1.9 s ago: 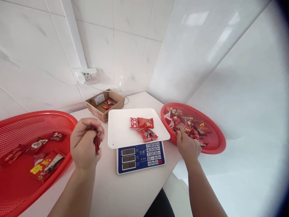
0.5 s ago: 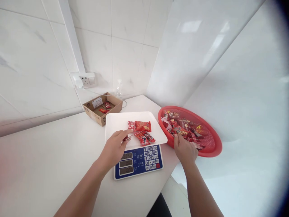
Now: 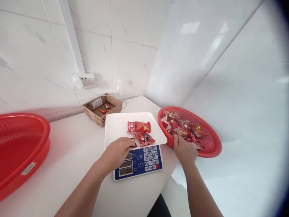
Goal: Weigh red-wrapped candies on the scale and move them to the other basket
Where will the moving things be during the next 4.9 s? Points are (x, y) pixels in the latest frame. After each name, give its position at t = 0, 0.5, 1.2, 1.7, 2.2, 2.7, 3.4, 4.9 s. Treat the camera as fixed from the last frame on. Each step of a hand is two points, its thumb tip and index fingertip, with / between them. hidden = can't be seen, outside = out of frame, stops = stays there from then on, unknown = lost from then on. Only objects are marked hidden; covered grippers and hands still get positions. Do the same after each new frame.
dark red candy packet with pale nut picture: (133, 143) (131, 143) (131, 143) (131, 143) (131, 143) (131, 143) (132, 140) (75, 153)
left hand: (130, 147)/(136, 147) (124, 137)/(128, 135) (133, 151)/(133, 135) (129, 144)/(130, 135) (73, 144)/(67, 129) unknown

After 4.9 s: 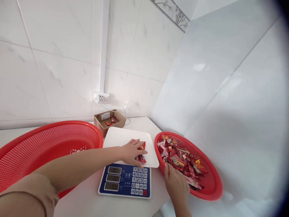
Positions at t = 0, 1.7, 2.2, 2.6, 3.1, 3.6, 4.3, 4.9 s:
bunch of red-wrapped candies: (140, 151) (74, 147) stops
red candy packet with yellow lettering: hidden hidden hidden hidden hidden (167, 135) (121, 152) (125, 141)
left hand: (144, 169)/(147, 153) (109, 161)/(112, 150) (124, 163)/(127, 156) (115, 158)/(119, 151) (113, 159)/(117, 151) (115, 158)/(119, 152) (117, 153)/(117, 140) (113, 148)/(112, 136)
right hand: (166, 166)/(167, 164) (166, 159)/(164, 153) (163, 150)/(162, 151) (171, 150)/(170, 150) (161, 140)/(166, 132) (169, 138)/(166, 131) (126, 150)/(126, 142) (130, 153)/(132, 142)

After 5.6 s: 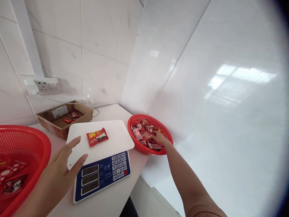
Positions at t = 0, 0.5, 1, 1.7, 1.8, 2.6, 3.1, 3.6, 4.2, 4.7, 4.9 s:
red candy packet with white and blue print: hidden hidden hidden hidden hidden (125, 130) (104, 150) stops
red candy packet with white dots: hidden hidden hidden hidden hidden (126, 127) (119, 133) (118, 137) (114, 139) stops
left hand: (85, 153)/(79, 138) (86, 154)/(81, 139) (87, 156)/(83, 140) (88, 157)/(85, 141) (88, 157)/(85, 141) (84, 157)/(86, 142) (83, 156)/(86, 143) (85, 157)/(88, 145) (87, 157)/(88, 146) stops
right hand: (150, 135)/(152, 131) (150, 143)/(151, 139) (149, 142)/(149, 140) (149, 146)/(148, 138) (150, 145)/(148, 140) (125, 128)/(124, 125) (115, 131)/(115, 131) (115, 132)/(114, 134) (118, 135)/(116, 132) (153, 140)/(155, 139) (152, 140)/(153, 138)

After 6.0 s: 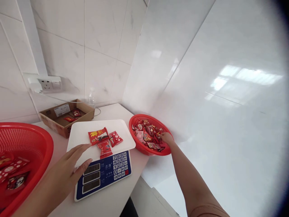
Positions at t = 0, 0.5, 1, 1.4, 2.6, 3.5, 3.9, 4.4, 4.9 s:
red candy packet with yellow lettering: (160, 135) (135, 125) (116, 130) (155, 128) hidden hidden hidden hidden hidden
red and gold candy packet: hidden hidden hidden hidden hidden (135, 119) (114, 137) stops
dark red candy packet with white lettering: hidden hidden hidden hidden hidden hidden (122, 132) (124, 132) (129, 136)
right hand: (158, 134)/(160, 138) (140, 124)/(139, 126) (123, 128)/(123, 131) (158, 127)/(157, 128) (138, 128)/(138, 125) (136, 122)/(136, 119) (116, 140)/(117, 132) (119, 135)/(119, 130) (123, 135)/(125, 133)

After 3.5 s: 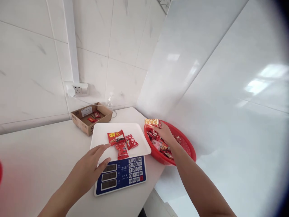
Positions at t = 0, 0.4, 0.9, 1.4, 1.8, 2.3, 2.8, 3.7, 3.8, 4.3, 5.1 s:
red and gold candy packet: (152, 123) (131, 139) (130, 139) (130, 139) (130, 139) (130, 139) (130, 139) (130, 139) (130, 139) (135, 139) (135, 141)
dark red candy packet with white lettering: hidden (139, 135) (142, 135) (146, 140) (143, 147) (152, 151) (150, 150) (121, 160) (111, 154) (106, 156) (105, 154)
left hand: (107, 155)/(110, 145) (107, 156)/(110, 145) (106, 156)/(109, 145) (107, 156)/(109, 145) (107, 156)/(109, 145) (105, 154)/(107, 144) (105, 155)/(107, 144) (111, 160)/(114, 160) (106, 155)/(108, 155) (105, 153)/(106, 154) (102, 152)/(103, 153)
right hand: (153, 126)/(153, 123) (133, 142)/(133, 135) (136, 138)/(137, 134) (140, 139)/(141, 137) (137, 146)/(137, 144) (144, 150)/(146, 145) (143, 150)/(146, 150) (133, 159)/(129, 153) (136, 153)/(133, 149) (139, 144)/(135, 140) (139, 154)/(135, 148)

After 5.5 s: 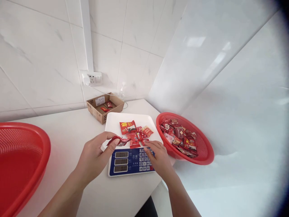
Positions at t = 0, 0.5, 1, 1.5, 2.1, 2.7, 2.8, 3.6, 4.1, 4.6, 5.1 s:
red and gold candy packet: (147, 131) (147, 131) (147, 131) (147, 131) (147, 131) (147, 131) (147, 131) (147, 131) (147, 131) (148, 132) (181, 130)
dark red candy packet with white lettering: (119, 142) (119, 142) (149, 161) (167, 152) (163, 152) (162, 152) (162, 152) (188, 147) (191, 142) hidden hidden
left hand: (117, 139)/(117, 140) (117, 138)/(117, 141) (127, 152)/(128, 153) (99, 137)/(101, 130) (100, 136)/(101, 130) (101, 136)/(102, 131) (102, 137)/(102, 130) (105, 137)/(105, 130) (107, 137)/(106, 129) (108, 139)/(107, 132) (107, 137)/(107, 133)
right hand: (146, 147)/(142, 143) (150, 148)/(147, 145) (147, 165)/(143, 161) (163, 157)/(159, 153) (160, 155)/(157, 150) (159, 156)/(156, 151) (158, 156)/(156, 152) (181, 144)/(184, 143) (185, 141)/(186, 144) (150, 137)/(148, 134) (190, 133)/(191, 132)

